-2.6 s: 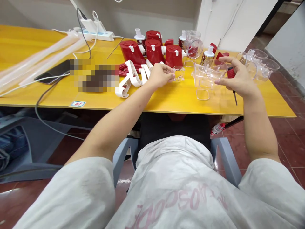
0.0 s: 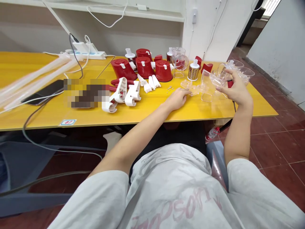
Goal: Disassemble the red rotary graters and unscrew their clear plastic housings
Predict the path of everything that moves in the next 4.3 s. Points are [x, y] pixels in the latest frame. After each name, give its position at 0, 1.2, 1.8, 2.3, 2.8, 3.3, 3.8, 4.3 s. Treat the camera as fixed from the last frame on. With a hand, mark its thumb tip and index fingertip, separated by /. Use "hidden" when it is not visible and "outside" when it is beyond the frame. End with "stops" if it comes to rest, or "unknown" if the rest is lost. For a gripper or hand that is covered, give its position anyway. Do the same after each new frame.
red and black screwdriver: [232, 94] [232, 94] [202, 89] [197, 78] [192, 69] [194, 97] [184, 40] [168, 44]
clear plastic grater housing: [212, 86] [214, 85] [206, 87] [195, 90] stops
clear plastic grater housing: [179, 60] [179, 60] [179, 60] [179, 54] [178, 46] [164, 91] stops
left hand: [184, 96]/[191, 92] [176, 93]/[184, 92] [162, 106]/[168, 107] [164, 107]/[170, 110] [161, 99]/[164, 96] [165, 93]/[157, 76] [165, 97]/[160, 80] [165, 97]/[158, 77]
right hand: [213, 88]/[223, 70] [216, 86]/[228, 67] [185, 63]/[189, 64] unknown

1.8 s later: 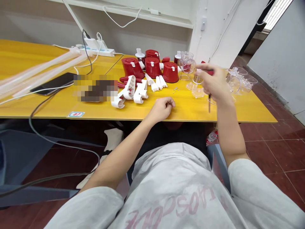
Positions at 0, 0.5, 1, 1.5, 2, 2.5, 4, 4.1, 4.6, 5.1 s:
red and black screwdriver: [210, 92] [205, 82] [200, 73] [201, 100] [202, 48] [187, 50] [182, 52] [183, 52] [181, 53] [179, 53]
clear plastic grater housing: [215, 91] [207, 92] stops
clear plastic grater housing: [187, 63] [188, 58] [189, 52] [173, 92] stops
left hand: [169, 107]/[174, 108] [170, 108]/[176, 110] [169, 99]/[172, 97] [175, 93]/[168, 78] [174, 97]/[170, 81] [174, 98]/[168, 79] stops

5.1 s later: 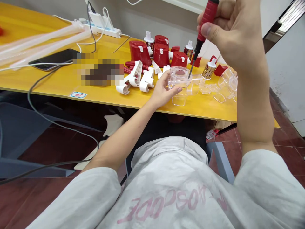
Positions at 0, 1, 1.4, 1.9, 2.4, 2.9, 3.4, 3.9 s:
left hand: [182, 92]/[179, 71] [181, 93]/[179, 71] [180, 92]/[179, 70] [180, 92]/[178, 70] [180, 93]/[172, 66] [180, 94]/[176, 69] stops
right hand: [204, 32]/outside [195, 20]/[199, 1] [198, 24]/[199, 6] [198, 29]/outside [209, 30]/outside [199, 32]/[197, 2] [202, 32]/outside [209, 39]/outside

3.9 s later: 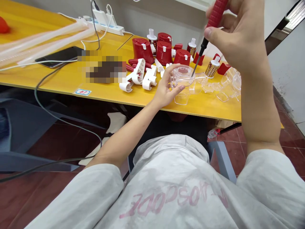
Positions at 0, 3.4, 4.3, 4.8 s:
red and black screwdriver: [207, 38] [209, 65] [210, 62] [214, 61]
left hand: [183, 91]/[178, 66] [154, 60]/[168, 57] [181, 91]/[175, 66] [181, 90]/[177, 67]
right hand: [214, 36]/outside [210, 61]/[218, 51] [224, 59]/[222, 49] [230, 56]/[229, 44]

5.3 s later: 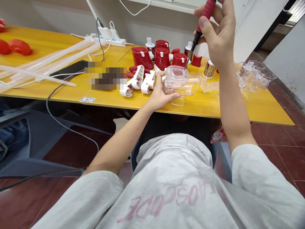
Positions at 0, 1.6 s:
red and black screwdriver: [198, 34] [192, 34]
left hand: [179, 98]/[171, 74] [180, 97]/[177, 71]
right hand: [203, 21]/outside [187, 2]/outside

